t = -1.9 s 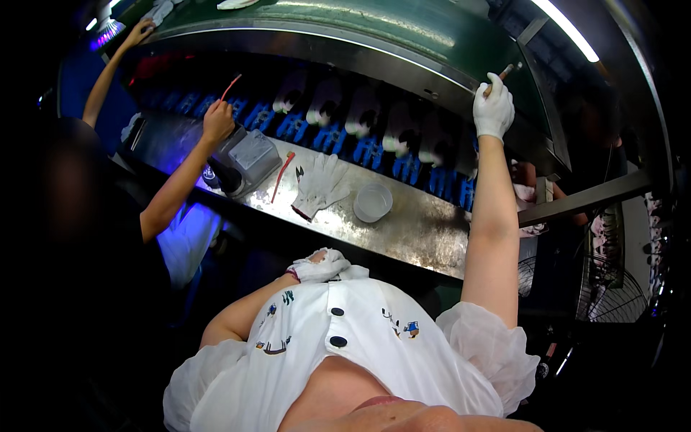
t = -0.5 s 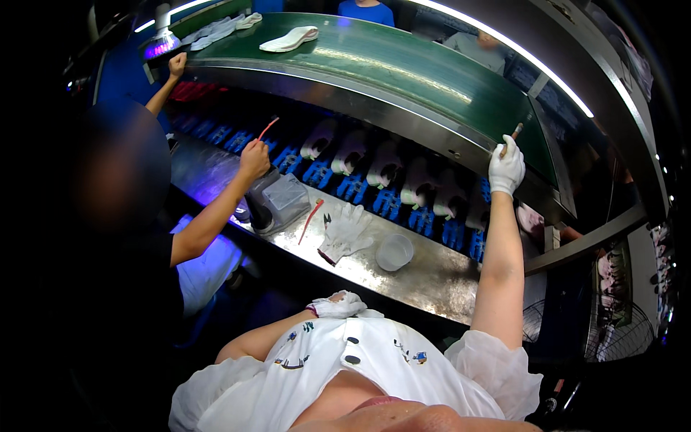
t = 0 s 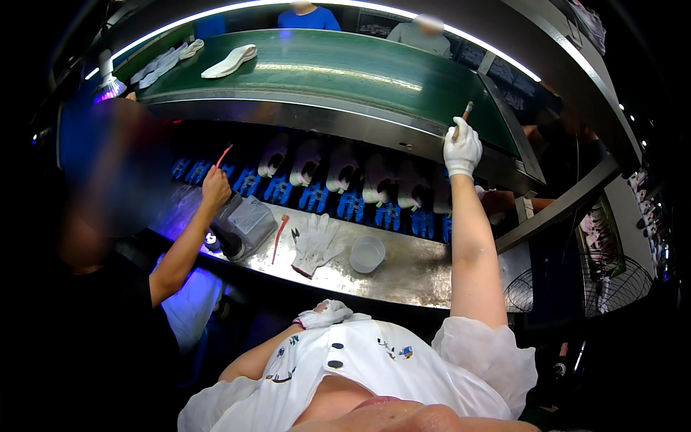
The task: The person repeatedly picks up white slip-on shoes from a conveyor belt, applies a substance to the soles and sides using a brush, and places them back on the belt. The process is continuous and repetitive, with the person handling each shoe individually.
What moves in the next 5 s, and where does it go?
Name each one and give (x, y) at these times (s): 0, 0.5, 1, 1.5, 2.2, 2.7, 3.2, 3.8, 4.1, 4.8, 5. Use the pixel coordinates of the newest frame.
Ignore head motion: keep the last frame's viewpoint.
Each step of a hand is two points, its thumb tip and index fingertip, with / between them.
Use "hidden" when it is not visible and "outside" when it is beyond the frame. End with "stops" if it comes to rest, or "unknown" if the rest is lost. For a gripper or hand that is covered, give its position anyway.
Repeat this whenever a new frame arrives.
wooden-handled brush: (462, 121) (463, 121) (463, 121) (462, 117) (458, 123) (458, 124) (458, 124) (471, 128) (417, 221) (383, 254) (385, 254)
left hand: (350, 314)/(345, 315) (341, 315)/(338, 316) (328, 291)/(324, 288) (235, 185)/(230, 176) (225, 181)/(220, 176) (223, 181)/(219, 178) (223, 182)/(221, 178) (227, 193)/(222, 189) (276, 322)/(273, 324) (287, 343)/(284, 345) (286, 341)/(281, 345)
right hand: (451, 129)/(456, 118) (451, 129)/(455, 120) (450, 130)/(456, 120) (450, 125)/(455, 120) (446, 130)/(452, 124) (445, 130)/(452, 124) (446, 131)/(452, 125) (461, 135)/(467, 124) (428, 224)/(420, 219) (384, 252)/(385, 251) (385, 254)/(386, 250)

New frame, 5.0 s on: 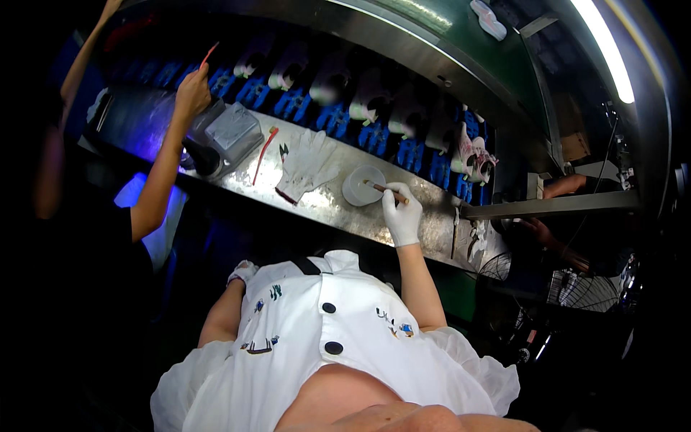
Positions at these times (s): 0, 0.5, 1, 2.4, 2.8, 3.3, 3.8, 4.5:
wooden-handled brush: (387, 191) (389, 205) (391, 218) (385, 215) (391, 200) (397, 198) (437, 178) (454, 142)
white and pink shoe sole: (488, 19) (488, 19) (489, 23) outside outside (417, 2) (392, 96) (381, 128)
left hand: (258, 265)/(253, 269) (286, 183)/(287, 190) (495, 52)/(497, 35) (459, 34)/(460, 25) outside outside (381, 93)/(402, 95) (383, 137)/(369, 117)
right hand: (387, 191)/(388, 187) (387, 206)/(387, 201) (393, 224)/(392, 217) (390, 220)/(389, 213) (397, 208)/(397, 200) (400, 206)/(401, 199) (451, 190)/(450, 183) (466, 149)/(466, 141)

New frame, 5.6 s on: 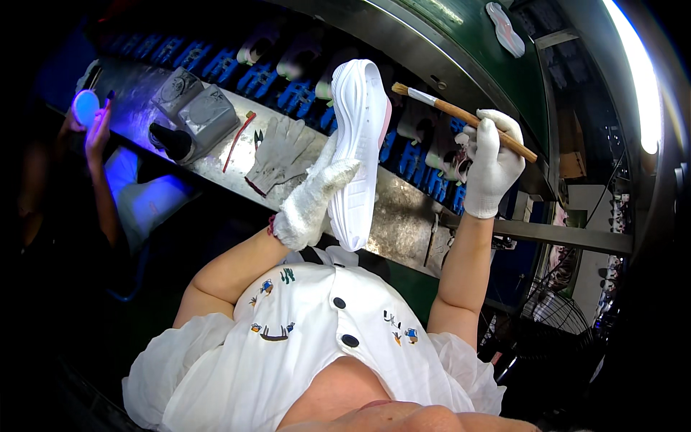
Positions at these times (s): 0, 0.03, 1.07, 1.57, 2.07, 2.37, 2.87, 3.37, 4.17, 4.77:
wooden-handled brush: (464, 117) (464, 119) (478, 177) (462, 194) (455, 211) (447, 228) (435, 212) (434, 209) (460, 196) (484, 157)
white and pink shoe sole: (358, 153) (358, 154) (292, 89) outside outside stops
white and pink shoe sole: (505, 29) (505, 29) (505, 29) (505, 29) (505, 29) (506, 19) outside outside (410, 38) (406, 127)
left hand: (348, 163)/(358, 148) (347, 163)/(358, 149) (245, 72)/(334, 90) outside outside (513, 60)/(517, 37) outside (425, 14)/(426, 0) (364, 5)/(427, 32) (385, 142)/(396, 127)
right hand: (483, 118)/(479, 112) (485, 119)/(481, 112) (504, 201)/(498, 190) (483, 210)/(478, 204) (473, 227)/(469, 221) (465, 240)/(462, 234) (453, 221)/(448, 217) (455, 220)/(448, 214) (480, 211)/(476, 203) (508, 168)/(502, 157)

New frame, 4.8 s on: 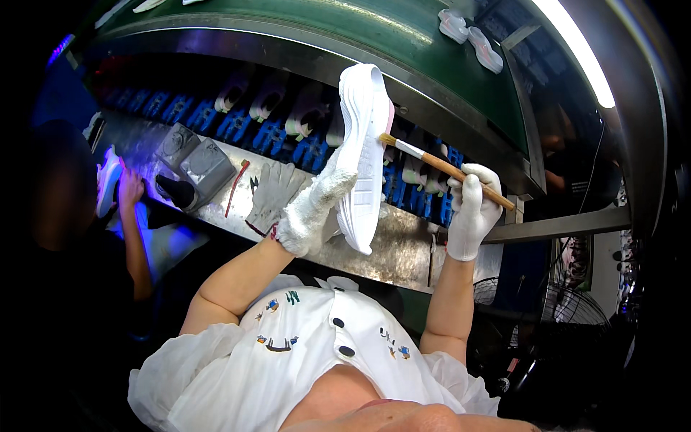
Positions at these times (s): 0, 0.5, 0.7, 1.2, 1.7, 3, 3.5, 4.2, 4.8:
wooden-handled brush: (447, 168) (458, 157) (461, 147) (461, 130) (453, 143) (448, 120) (470, 202) (465, 228) (441, 213)
white and pink shoe sole: (364, 157) (366, 172) (366, 177) (363, 182) (361, 178) (313, 147) outside stops
white and pink shoe sole: (453, 25) (453, 25) (453, 25) (453, 25) (453, 25) (453, 25) (453, 25) (441, 24) (348, 0)
left hand: (346, 173)/(364, 158) (353, 196)/(363, 175) (352, 201)/(362, 176) (343, 204)/(359, 174) (330, 189)/(364, 179) (255, 111)/(345, 137) outside/(382, 6) (422, 32)/(420, 14) (374, 35)/(363, 23)
right hand: (472, 174)/(466, 165) (477, 153)/(470, 149) (481, 142)/(473, 139) (483, 123)/(475, 121) (473, 136)/(464, 131) (415, 148)/(433, 123) (462, 224)/(465, 212) (462, 252)/(463, 239) (459, 240)/(449, 213)

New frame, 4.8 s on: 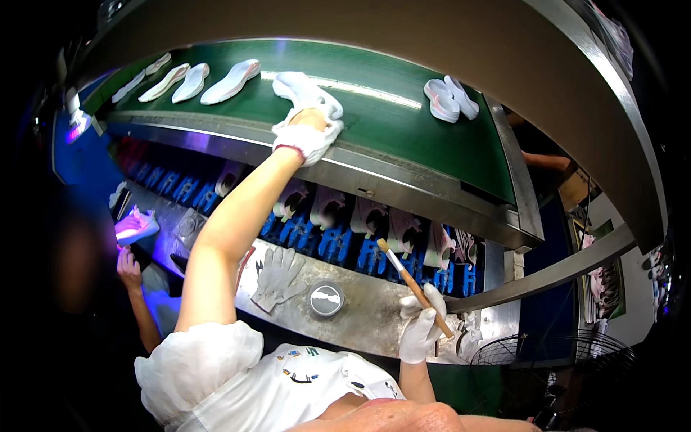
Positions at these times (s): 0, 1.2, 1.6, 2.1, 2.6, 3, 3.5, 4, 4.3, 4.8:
wooden-handled brush: (415, 287) (433, 268) (413, 255) (415, 232) (425, 202) (401, 242) (442, 265) (433, 291) (440, 320) (410, 317)
white and pink shoe sole: (307, 95) (321, 216) (332, 249) (336, 262) (334, 265) (330, 262) (274, 231) (242, 82) stops
white and pink shoe sole: (441, 100) (441, 100) (441, 100) (441, 100) (441, 100) (441, 100) (441, 100) (441, 100) (424, 95) (365, 102)
left hand: (339, 123)/(330, 111) (283, 215)/(328, 212) (311, 264)/(339, 256) (324, 286)/(337, 261) (310, 281)/(339, 273) (294, 266)/(331, 262) (223, 218)/(286, 223) (275, 95)/(295, 99) (419, 118)/(413, 100) (344, 117)/(339, 97)
right hand: (433, 311)/(427, 285) (446, 275)/(448, 265) (418, 257)/(420, 247) (413, 227)/(412, 222) (425, 195)/(424, 189) (399, 237)/(396, 231) (464, 268)/(458, 260) (448, 292)/(446, 288) (448, 322)/(447, 316) (419, 317)/(419, 313)

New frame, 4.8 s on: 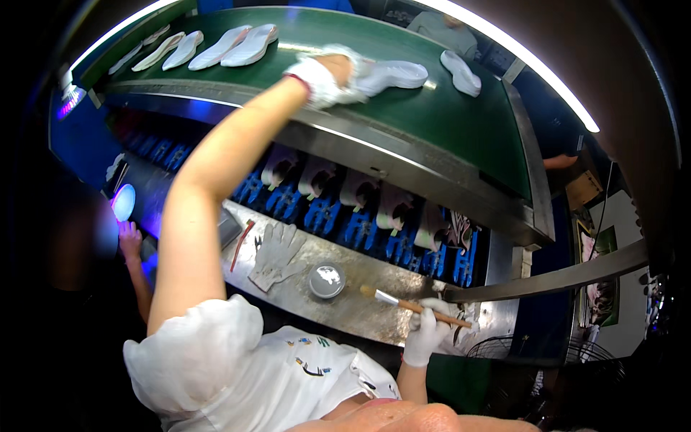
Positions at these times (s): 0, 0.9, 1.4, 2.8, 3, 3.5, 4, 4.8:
wooden-handled brush: (416, 308) (345, 297) (347, 301) (398, 248) (397, 244) (414, 217) (397, 232) (385, 200)
white and pink shoe sole: (383, 76) (331, 74) (289, 77) (311, 228) (310, 236) (316, 255) (310, 262) (293, 268)
left hand: (360, 89)/(355, 69) (346, 102)/(343, 89) (293, 89)/(291, 77) (311, 254)/(326, 220) (307, 265)/(326, 229) (304, 287)/(333, 252) (288, 275)/(332, 262) (277, 246)/(332, 269)
right hand: (425, 309)/(424, 304) (339, 296)/(342, 291) (341, 300)/(344, 294) (401, 250)/(408, 237) (397, 241)/(401, 230) (410, 212)/(409, 201) (394, 227)/(394, 216) (385, 231)/(395, 195)

